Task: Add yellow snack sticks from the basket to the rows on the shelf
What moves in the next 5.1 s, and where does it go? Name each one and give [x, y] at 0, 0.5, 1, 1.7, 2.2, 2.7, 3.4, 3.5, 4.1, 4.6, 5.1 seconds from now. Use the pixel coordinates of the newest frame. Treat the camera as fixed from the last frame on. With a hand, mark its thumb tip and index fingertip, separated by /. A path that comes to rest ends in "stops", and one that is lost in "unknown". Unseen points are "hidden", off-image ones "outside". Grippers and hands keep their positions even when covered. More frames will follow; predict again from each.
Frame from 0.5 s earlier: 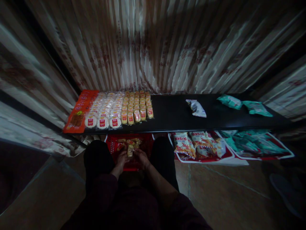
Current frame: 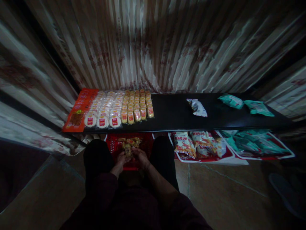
yellow wrapped snack stick: [128, 151] [127, 151] [128, 151] [129, 150] [132, 148] [132, 148] [137, 145] [137, 145] [145, 137] [154, 118] [154, 113]
left hand: [128, 154]/[129, 152] [127, 154]/[128, 151] [126, 156]/[128, 152] [128, 153]/[128, 151] [128, 152]/[129, 149] [130, 152]/[130, 150] [133, 150]/[135, 150] [134, 150]/[136, 150] [141, 143]/[145, 143] [148, 128]/[155, 124] [149, 126]/[154, 117]
right hand: [132, 151]/[132, 149] [132, 151]/[131, 150] [132, 150]/[131, 150] [131, 152]/[131, 150] [132, 151]/[132, 149] [132, 152]/[132, 149] [138, 150]/[137, 145] [139, 150]/[138, 145] [148, 142]/[147, 137] [156, 124]/[155, 120] [156, 118]/[155, 115]

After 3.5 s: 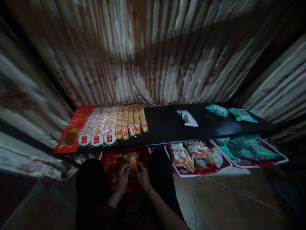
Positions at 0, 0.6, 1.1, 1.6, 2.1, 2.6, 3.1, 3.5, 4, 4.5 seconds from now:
yellow wrapped snack stick: [133, 162] [140, 152] [147, 133] [147, 127] [146, 127] [145, 126] [144, 124] [144, 124] [144, 127] [144, 127]
left hand: [129, 167]/[132, 168] [135, 159]/[139, 159] [142, 143]/[148, 138] [143, 140]/[147, 131] [144, 138]/[147, 130] [143, 139]/[147, 130] [144, 137]/[146, 128] stops
right hand: [135, 167]/[133, 161] [143, 158]/[142, 152] [149, 138]/[148, 134] [149, 131]/[148, 129] [149, 130]/[147, 128] [150, 127]/[149, 125] [147, 121]/[146, 120] [148, 119]/[147, 118] [149, 115]/[147, 115] [151, 117]/[149, 117]

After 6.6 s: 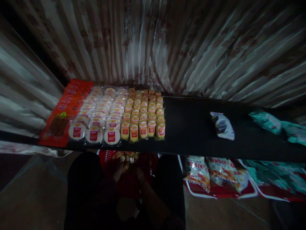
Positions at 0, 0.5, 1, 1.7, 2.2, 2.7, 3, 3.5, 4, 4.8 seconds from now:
yellow wrapped snack stick: hidden [133, 166] [132, 169] [130, 173] [127, 173] [126, 174] [127, 174] [127, 176] [126, 178] [127, 175]

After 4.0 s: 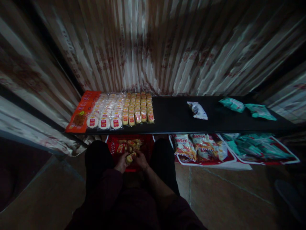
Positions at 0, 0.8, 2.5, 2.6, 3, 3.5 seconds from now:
yellow wrapped snack stick: [130, 158] [130, 154] stops

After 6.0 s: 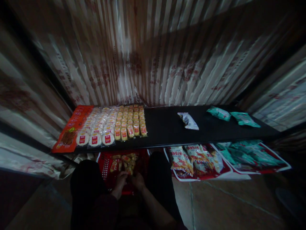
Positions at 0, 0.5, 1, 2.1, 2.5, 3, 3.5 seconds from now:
yellow wrapped snack stick: [130, 171] [132, 172] [133, 170] [141, 154] [149, 142] [155, 129] [154, 121]
left hand: [128, 175]/[128, 174] [131, 174]/[130, 175] [130, 172]/[131, 173] [136, 160]/[140, 160] [145, 148]/[149, 147] [153, 136]/[157, 131] [155, 125]/[157, 124]

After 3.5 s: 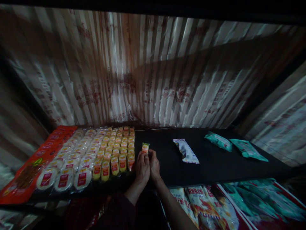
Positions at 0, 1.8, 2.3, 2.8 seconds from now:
yellow wrapped snack stick: [145, 149] [137, 132] stops

